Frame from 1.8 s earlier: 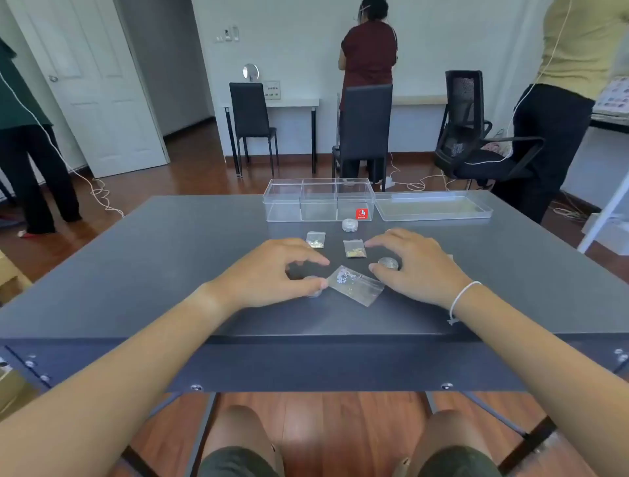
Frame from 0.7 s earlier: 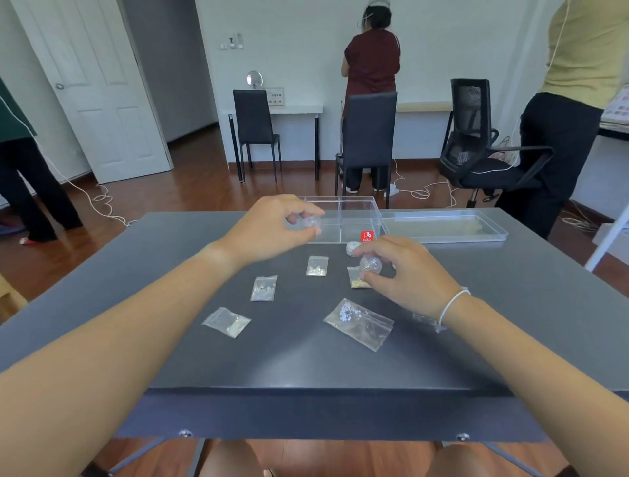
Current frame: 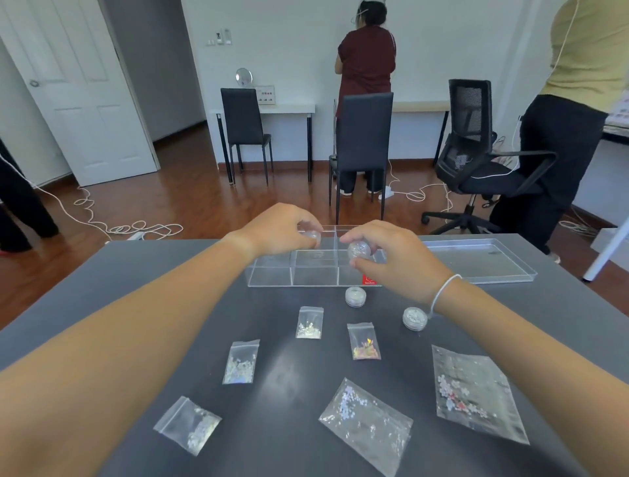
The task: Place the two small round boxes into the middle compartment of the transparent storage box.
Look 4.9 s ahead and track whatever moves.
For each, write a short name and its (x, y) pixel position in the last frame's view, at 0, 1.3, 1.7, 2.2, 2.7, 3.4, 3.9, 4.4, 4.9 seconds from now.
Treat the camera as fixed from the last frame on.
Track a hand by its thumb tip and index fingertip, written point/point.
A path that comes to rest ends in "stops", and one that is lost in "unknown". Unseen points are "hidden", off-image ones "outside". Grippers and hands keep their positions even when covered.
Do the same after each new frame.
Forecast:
small round clear jar: (311, 237) (305, 260) stops
small round clear jar: (359, 252) (326, 237) (322, 247) (322, 258) stops
small round clear jar: (355, 296) (355, 296) (355, 296) (355, 296) (355, 296) (355, 296) (358, 299) (359, 300) (306, 248)
small round clear jar: (415, 319) (415, 319) (415, 319) (415, 319) (415, 319) (415, 319) (420, 317) (416, 316) (387, 300)
left hand: (319, 240)/(324, 232) (265, 253)/(266, 227) (259, 259)/(264, 237) (260, 260)/(264, 239) (267, 254)/(270, 230) (363, 314)/(365, 287) (366, 303)/(366, 285) (367, 301)/(368, 289) (312, 252)/(316, 244)
right hand: (351, 260)/(338, 243) (316, 242)/(313, 234) (312, 248)/(314, 244) (316, 247)/(314, 243) (336, 242)/(332, 231) (403, 321)/(401, 298) (408, 320)/(406, 305) (405, 317)/(402, 301) (376, 305)/(373, 287)

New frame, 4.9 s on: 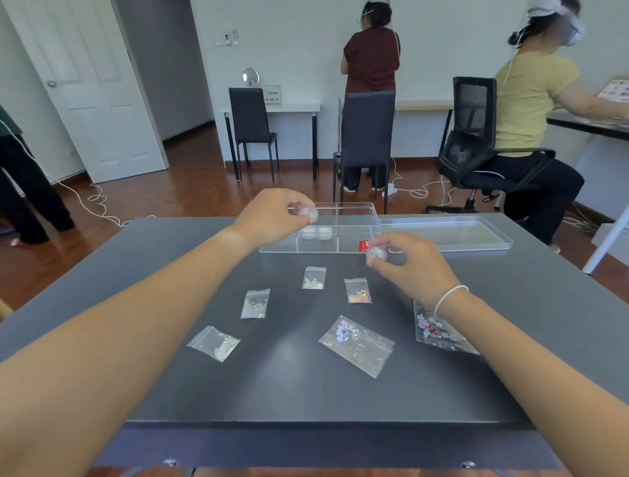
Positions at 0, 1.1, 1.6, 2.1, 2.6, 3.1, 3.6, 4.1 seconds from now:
small round clear jar: (309, 214) (309, 230) (307, 241) stops
small round clear jar: (376, 255) (373, 258) (375, 255) (339, 217) (323, 217) (320, 228) (321, 234) (324, 240)
left hand: (314, 217)/(317, 211) (313, 231)/(319, 229) (307, 219)/(314, 212) (269, 217)/(272, 204) (263, 221)/(268, 212) (261, 222)/(267, 219) stops
right hand: (367, 259)/(365, 246) (365, 263)/(363, 247) (365, 261)/(364, 245) (333, 220)/(331, 210) (320, 223)/(316, 214) (322, 230)/(316, 226) stops

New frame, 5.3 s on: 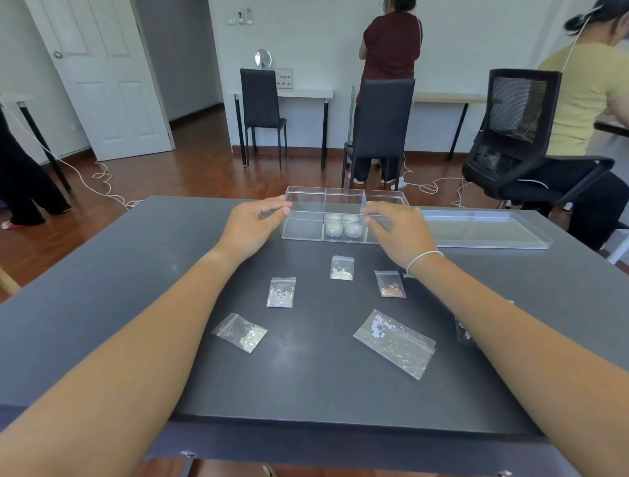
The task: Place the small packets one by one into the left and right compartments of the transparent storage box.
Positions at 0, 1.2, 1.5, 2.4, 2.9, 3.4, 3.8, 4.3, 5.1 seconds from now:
small packet of silver-blue sequins: (281, 292) (281, 292) (282, 290) (290, 216) (294, 197) (294, 209) (299, 214) (299, 229) (299, 229)
small packet of pale gold sequins: (342, 268) (342, 268) (341, 268) (344, 262) (340, 259) (342, 257) (342, 256) (342, 256) (329, 207)
left hand: (286, 209)/(292, 201) (287, 287)/(292, 272) (287, 286)/(293, 279) (289, 204)/(291, 197) (298, 187)/(304, 175) (297, 202)/(303, 199) (299, 200)/(305, 202) (299, 207)/(306, 210) (287, 212)/(291, 203)
right hand: (367, 214)/(360, 209) (337, 264)/(338, 252) (337, 263)/(336, 258) (338, 260)/(334, 246) (338, 257)/(330, 248) (341, 256)/(332, 248) (343, 255)/(333, 249) (341, 254)/(332, 246) (335, 208)/(339, 209)

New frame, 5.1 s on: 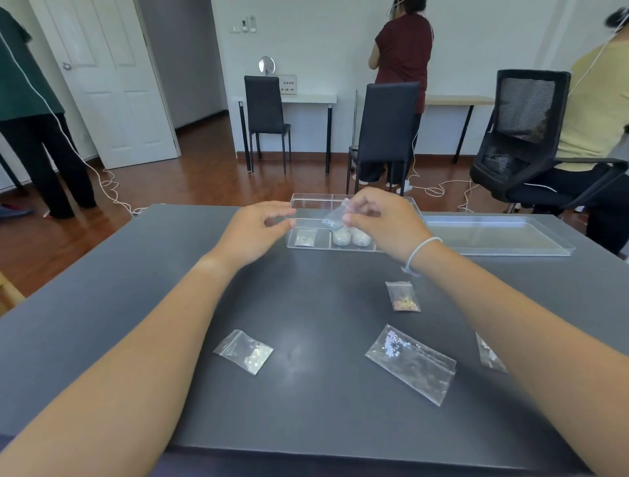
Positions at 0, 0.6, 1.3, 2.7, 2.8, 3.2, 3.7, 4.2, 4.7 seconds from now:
small packet of pale gold sequins: (337, 215) (314, 215) (311, 237) stops
small packet of yellow-white sequins: (244, 351) (244, 351) (244, 351) (247, 351) (247, 352) (248, 352) (242, 349) (262, 274) (287, 199)
small packet of orange sequins: (403, 296) (403, 296) (403, 296) (393, 286) (390, 286) (381, 286) (365, 289) (356, 259) (344, 220)
left hand: (292, 220)/(296, 210) (290, 220)/(293, 208) (291, 221)/(294, 208) (250, 346)/(263, 327) (250, 348)/(258, 335) (247, 356)/(257, 334) (243, 355)/(246, 349) (266, 274)/(267, 270) (279, 199)/(296, 183)
right hand: (343, 216)/(348, 217) (318, 210)/(309, 212) (328, 197)/(316, 196) (380, 294)/(372, 285) (380, 294)/(369, 287) (367, 289)/(364, 289) (346, 290)/(344, 282) (347, 260)/(338, 253) (350, 213)/(334, 209)

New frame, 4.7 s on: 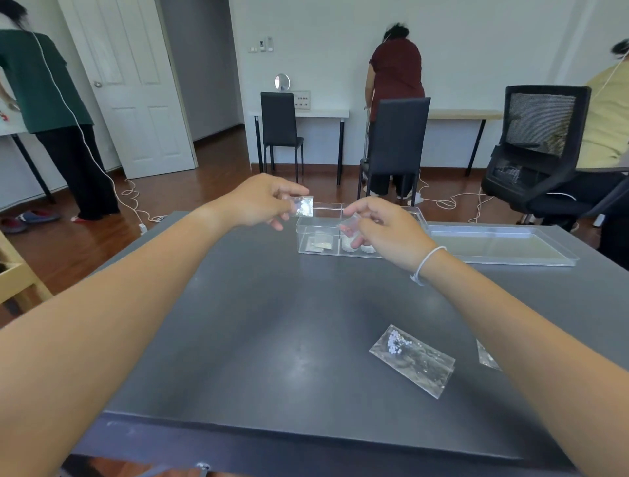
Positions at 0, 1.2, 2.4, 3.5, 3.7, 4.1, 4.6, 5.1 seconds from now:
small packet of yellow-white sequins: (300, 207) (320, 235) (318, 243) hidden hidden hidden hidden hidden
small packet of orange sequins: (352, 226) (341, 211) (326, 217) (321, 244) stops
larger clear packet of lilac sequins: (413, 360) (413, 360) (413, 360) (413, 360) (413, 360) (413, 360) (421, 360) (405, 336)
larger clear packet of red and white sequins: (487, 357) (487, 357) (487, 357) (487, 357) (487, 357) (487, 357) (512, 349) (499, 347)
left hand: (292, 206)/(308, 192) (322, 217)/(327, 215) (301, 220)/(306, 213) (299, 211)/(305, 198) (318, 219)/(325, 204) (377, 278)/(392, 270) (408, 353)/(416, 334) (389, 324)/(395, 314)
right hand: (357, 220)/(343, 216) (354, 206)/(342, 198) (335, 207)/(320, 203) (364, 223)/(352, 214) (393, 247)/(382, 242) (453, 291)/(446, 290) (479, 335)/(459, 309) (468, 329)/(458, 321)

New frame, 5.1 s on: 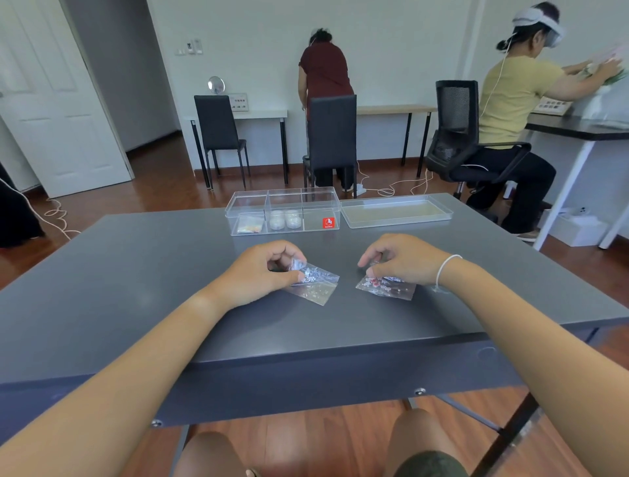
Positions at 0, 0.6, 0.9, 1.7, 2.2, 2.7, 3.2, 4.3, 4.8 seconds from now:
larger clear packet of lilac sequins: (313, 281) (302, 244) (304, 198) (315, 185) (319, 204) (319, 217) (319, 217) hidden hidden
larger clear packet of red and white sequins: (387, 281) (362, 247) (355, 222) (354, 210) (355, 213) (352, 206) (334, 186) (320, 212) (320, 212)
left hand: (302, 276)/(305, 266) (287, 234)/(294, 222) (289, 187)/(295, 178) (305, 166)/(319, 168) (315, 191)/(326, 192) (295, 186)/(306, 179) (247, 201)/(250, 193) (243, 202)/(241, 198) (244, 203)/(241, 197)
right hand: (363, 271)/(357, 267) (351, 225)/(352, 227) (348, 202)/(350, 203) (353, 190)/(353, 191) (352, 191)/(352, 192) (351, 188)/(352, 191) (337, 169)/(339, 173) (313, 186)/(314, 194) (330, 186)/(321, 193)

